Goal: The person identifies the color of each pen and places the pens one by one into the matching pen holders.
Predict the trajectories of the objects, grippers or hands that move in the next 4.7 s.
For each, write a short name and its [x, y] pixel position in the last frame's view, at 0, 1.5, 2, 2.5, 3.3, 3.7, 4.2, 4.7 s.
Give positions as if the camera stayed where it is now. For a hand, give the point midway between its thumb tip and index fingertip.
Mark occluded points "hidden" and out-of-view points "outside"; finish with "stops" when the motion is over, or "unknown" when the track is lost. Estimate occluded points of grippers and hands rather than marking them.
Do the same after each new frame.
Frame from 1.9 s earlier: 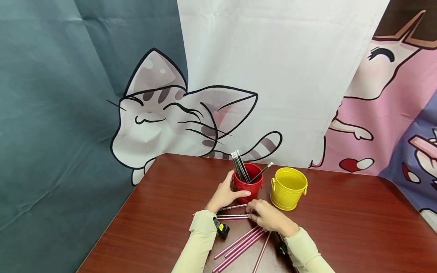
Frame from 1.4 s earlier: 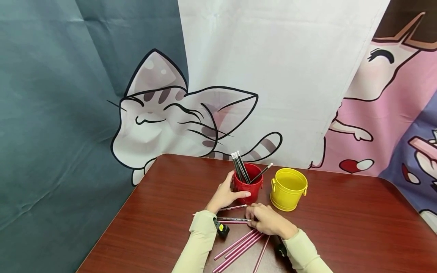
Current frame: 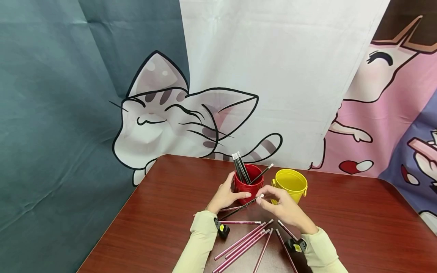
black pencil: [242, 207] [256, 206] [256, 203] [257, 193] [256, 178] [257, 169] [255, 161] [253, 160]
right hand: [257, 202] [258, 190] [256, 188] [257, 175] [255, 157] [256, 149] [254, 141] [252, 139]

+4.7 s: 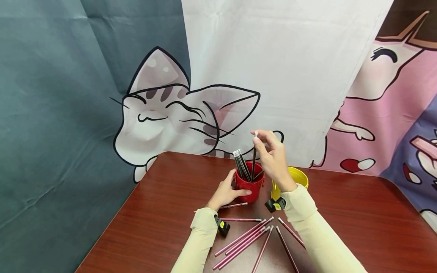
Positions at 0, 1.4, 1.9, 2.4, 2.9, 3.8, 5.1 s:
black pencil: [254, 158] [250, 170] [250, 172] [250, 175] [250, 176] hidden hidden
right hand: [253, 137] [249, 154] [248, 162] [249, 166] [248, 168] [267, 166] [299, 180]

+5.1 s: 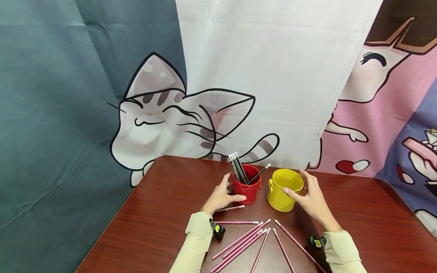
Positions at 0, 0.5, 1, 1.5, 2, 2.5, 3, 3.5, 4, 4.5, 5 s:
pink pencil: [224, 209] [224, 209] [230, 208] [233, 207] [236, 210] [237, 208] [240, 201] [242, 196] [240, 190] [240, 185] [244, 186]
left hand: [238, 185] [233, 199] [231, 212] [230, 211] [233, 214] [235, 212] [239, 204] [240, 199] [242, 191] [244, 182] [243, 177]

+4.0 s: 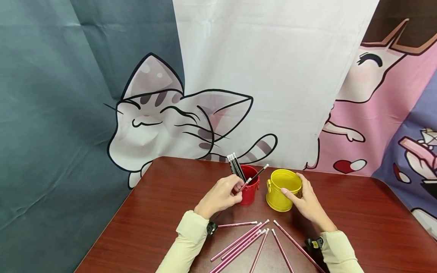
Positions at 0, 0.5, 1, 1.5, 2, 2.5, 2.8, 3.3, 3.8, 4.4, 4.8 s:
pink pencil: [239, 191] [239, 186] [242, 186] [250, 179] [260, 170] [275, 163] [280, 159] [283, 162] [284, 171] [283, 181] [283, 182]
left hand: [240, 192] [242, 183] [241, 177] [250, 169] [260, 162] [278, 155] [282, 152] [285, 155] [287, 164] [286, 178] [285, 181]

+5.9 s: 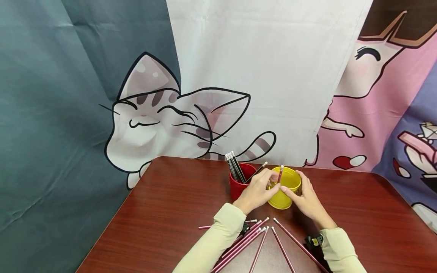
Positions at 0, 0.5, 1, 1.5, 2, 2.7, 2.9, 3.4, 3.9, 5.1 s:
pink pencil: [207, 227] [207, 227] [207, 227] [207, 227] [242, 222] [243, 223] [244, 222] [241, 211] [233, 198] [232, 194]
left hand: [280, 183] [270, 187] [260, 202] [242, 222] [242, 226] [241, 226] [241, 225] [239, 214] [234, 199] [234, 183]

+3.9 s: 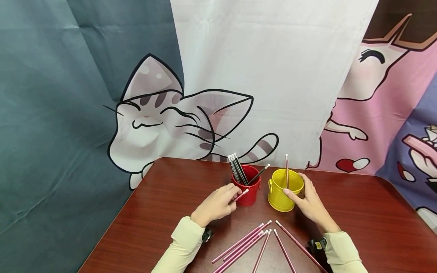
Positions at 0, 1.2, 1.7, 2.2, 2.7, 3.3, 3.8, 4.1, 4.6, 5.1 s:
pink pencil: [236, 199] [235, 196] [240, 196] [245, 189] [259, 174] [275, 161] [281, 159] [281, 163] [282, 171] [283, 178]
left hand: [237, 200] [237, 185] [240, 186] [247, 179] [262, 165] [279, 151] [285, 150] [285, 153] [285, 163] [284, 174]

